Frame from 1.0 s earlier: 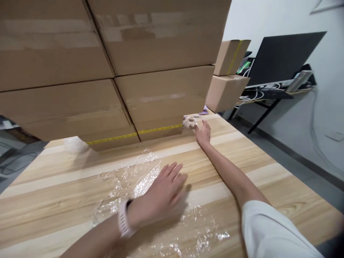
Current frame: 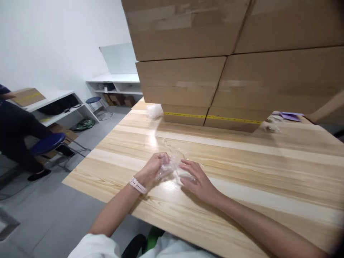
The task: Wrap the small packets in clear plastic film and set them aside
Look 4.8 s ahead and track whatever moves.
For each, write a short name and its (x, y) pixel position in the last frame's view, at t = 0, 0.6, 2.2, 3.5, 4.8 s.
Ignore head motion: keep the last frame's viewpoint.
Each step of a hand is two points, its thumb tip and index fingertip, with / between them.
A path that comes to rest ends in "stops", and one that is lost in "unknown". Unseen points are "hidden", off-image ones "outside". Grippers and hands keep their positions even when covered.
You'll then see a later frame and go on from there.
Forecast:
clear plastic film sheet: (172, 165) (161, 136) (138, 133) (152, 113) (160, 109)
stack of purple packets: (155, 111) (155, 111) (153, 120) (190, 184) (212, 177)
clear plastic film sheet: (155, 111) (155, 111) (153, 120) (191, 178) (218, 186)
left hand: (169, 165)/(170, 163) (154, 131)/(156, 132) (151, 122)/(149, 121) (162, 102)/(159, 100) (191, 163)/(193, 150)
right hand: (181, 179)/(177, 168) (169, 161)/(165, 155) (170, 161)/(165, 159) (191, 178)/(189, 175) (231, 199)/(224, 202)

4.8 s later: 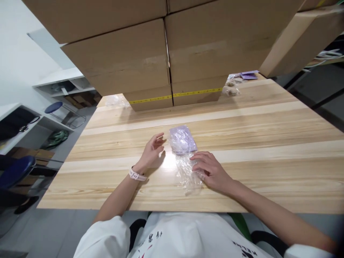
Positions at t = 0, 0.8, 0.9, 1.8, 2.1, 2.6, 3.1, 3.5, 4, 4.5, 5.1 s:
stack of purple packets: (182, 140) (182, 140) (182, 140) (181, 156) (179, 151) (189, 142) (186, 145) (184, 144) (185, 145) (184, 144) (190, 145)
clear plastic film sheet: (186, 161) (182, 157) (183, 160) (184, 163) (181, 156) (188, 151) (190, 157) (185, 153) (186, 152) (182, 154) (184, 156)
left hand: (164, 147)/(164, 134) (154, 118)/(151, 118) (148, 120)/(146, 116) (177, 140)/(181, 134) (161, 125)/(162, 120) (180, 154)/(185, 153) (166, 154)/(174, 154) (164, 154)/(171, 153) (169, 145)/(174, 132) (182, 146)/(186, 123) (193, 167)/(197, 145)
right hand: (199, 168)/(194, 173) (217, 186)/(207, 192) (223, 187)/(204, 185) (179, 171)/(175, 147) (183, 161)/(177, 147) (198, 138)/(194, 135) (196, 152)/(193, 145) (189, 158)/(189, 159) (195, 149)/(196, 152) (196, 145)/(190, 134) (201, 143)/(202, 148)

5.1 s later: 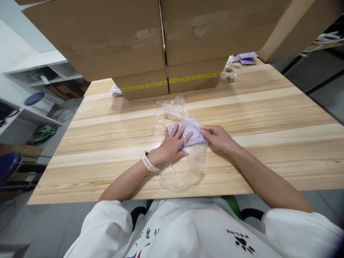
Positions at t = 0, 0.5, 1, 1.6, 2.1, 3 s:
stack of purple packets: (187, 133) (185, 135) (186, 136) (186, 134) (186, 135) (181, 140)
clear plastic film sheet: (181, 145) (192, 137) (200, 139) (208, 140) (212, 143) (206, 148)
left hand: (190, 155)/(194, 134) (190, 153)/(193, 134) (191, 154)/(194, 134) (190, 154)/(193, 134) (190, 156)/(194, 133) (177, 141)/(176, 118)
right hand: (198, 131)/(199, 136) (230, 115)/(232, 101) unknown

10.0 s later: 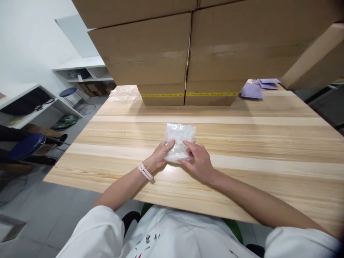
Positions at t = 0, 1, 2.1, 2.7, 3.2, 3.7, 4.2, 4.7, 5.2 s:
purple and silver-green packets: (179, 143) (169, 135) (186, 159) (187, 161) (182, 151) (177, 144) (181, 146) (173, 151) (171, 147)
clear plastic film sheet: (179, 143) (176, 155) (188, 157) (199, 146) (180, 161) (179, 156) (185, 155) (179, 149) (174, 156)
left hand: (176, 140)/(179, 141) (165, 133)/(170, 134) (186, 164)/(190, 156) (185, 166)/(190, 158) (183, 157)/(184, 149) (177, 146)/(179, 143) (183, 147)/(187, 143) (178, 144)/(178, 139) (169, 141)/(164, 125)
right hand: (180, 158)/(180, 148) (186, 157)/(186, 136) (203, 127)/(204, 134) (273, 94)/(280, 94) (202, 129)/(212, 113) (206, 128)/(203, 131) (182, 146)/(184, 143) (178, 156)/(174, 148) (186, 179)/(182, 169)

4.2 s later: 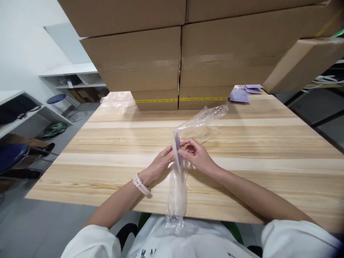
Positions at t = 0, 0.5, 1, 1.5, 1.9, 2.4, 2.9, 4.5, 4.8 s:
purple and silver-green packets: (177, 150) (170, 155) (167, 151) (166, 152) (174, 156) (172, 156) (168, 151) (175, 159) (177, 160)
clear plastic film sheet: (182, 159) (175, 153) (171, 161) (176, 160) (183, 166) (183, 167) (183, 167) hidden (204, 171)
left hand: (179, 151)/(183, 147) (174, 149)/(173, 143) (165, 146)/(160, 130) (171, 165)/(177, 155) (176, 173)/(186, 163) (173, 169)/(182, 160) (171, 162)/(179, 154) (165, 159)/(167, 143) (171, 159)/(175, 154)
right hand: (178, 150)/(180, 147) (175, 160)/(170, 153) (184, 183)/(179, 174) (189, 177)/(192, 181) (199, 204)/(191, 190) (226, 179)/(222, 177) (221, 188)/(222, 193) unknown

